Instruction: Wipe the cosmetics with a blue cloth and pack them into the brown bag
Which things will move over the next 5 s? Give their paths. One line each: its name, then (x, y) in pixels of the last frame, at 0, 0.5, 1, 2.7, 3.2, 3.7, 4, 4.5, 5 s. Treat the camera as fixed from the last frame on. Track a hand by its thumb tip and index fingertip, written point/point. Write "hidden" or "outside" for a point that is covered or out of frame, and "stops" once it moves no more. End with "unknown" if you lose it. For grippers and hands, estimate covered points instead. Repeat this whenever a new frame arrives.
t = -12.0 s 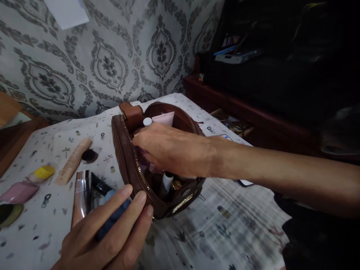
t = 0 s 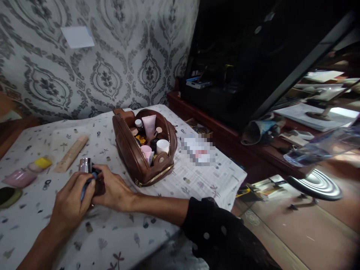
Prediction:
blue cloth: (88, 185) (94, 189) (89, 191) (89, 198) stops
small round black-lidded jar: (97, 182) (103, 187) (104, 180) stops
left hand: (93, 182)/(95, 179) (100, 182)/(100, 184) (97, 187)/(102, 175) (97, 187)/(95, 179) (99, 187)/(96, 177) (97, 187)/(96, 172) (97, 187)/(95, 179) (99, 188)/(97, 173) (97, 187)/(95, 179)
right hand: (87, 204)/(91, 166) (95, 206)/(94, 173) (96, 196)/(101, 164) (96, 198)/(97, 179) (96, 197)/(97, 177) (97, 194)/(97, 174) (96, 197)/(96, 177) (97, 194)/(96, 176) (96, 197)/(95, 178)

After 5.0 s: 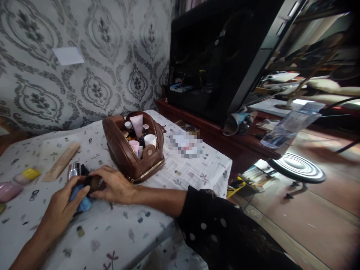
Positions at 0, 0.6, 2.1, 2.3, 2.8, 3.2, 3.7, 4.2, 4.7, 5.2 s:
blue cloth: (81, 199) (81, 198) (81, 199) (80, 200) (79, 199) (79, 198) (77, 200) (76, 197) (75, 196) (66, 182)
small round black-lidded jar: (93, 183) (91, 179) (89, 183) (90, 185) (88, 185) (88, 186) (88, 184) (90, 182) (93, 179) (92, 192)
left hand: (88, 185)/(87, 181) (86, 183)/(86, 176) (88, 186)/(88, 177) (88, 187)/(89, 177) (90, 189)/(90, 177) (93, 190)/(91, 177) (89, 187)/(90, 174) (88, 185)/(88, 173) (88, 181)/(83, 174) (74, 162)/(81, 164)
right hand: (87, 197)/(86, 178) (83, 189)/(90, 173) (82, 177)/(91, 189) (88, 175)/(92, 192) (85, 180)/(90, 190) (78, 186)/(84, 181) (80, 185)/(85, 180) (79, 187)/(84, 179) (77, 188)/(85, 178) (84, 217)/(80, 189)

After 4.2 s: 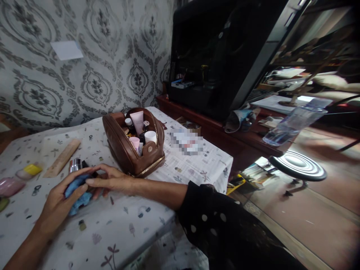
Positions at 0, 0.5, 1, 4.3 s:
blue cloth: (78, 193) (76, 192) (67, 178) hidden
small round black-lidded jar: (91, 178) (94, 175) (92, 188) hidden
brown leather cosmetics bag: (134, 143) (134, 143) (134, 143) (138, 151)
left hand: (89, 181)/(89, 170) (89, 177)/(84, 170) (74, 158)/(81, 160) (119, 140)/(120, 137)
right hand: (80, 183)/(85, 175) (78, 184)/(86, 174) (85, 212)/(81, 185) unknown

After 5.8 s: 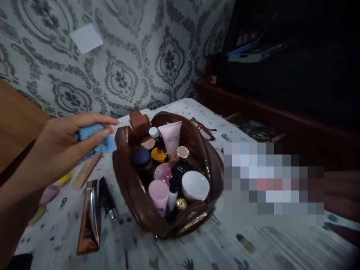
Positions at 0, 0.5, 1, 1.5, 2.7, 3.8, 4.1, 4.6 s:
blue cloth: (97, 140) (64, 225) (69, 222) (42, 195) (97, 204) (33, 192) (58, 216) (68, 231)
pink cosmetic bottle: (49, 194) (49, 194) (49, 194) (49, 194) (49, 194) (74, 201) (84, 204) (96, 227)
left hand: (110, 130)/(115, 126) (63, 214)/(72, 208) (69, 219)/(78, 214) (37, 198)/(47, 189) (97, 206)/(104, 194) (40, 193)/(25, 183) (64, 220)/(64, 194) (73, 216)/(83, 208)

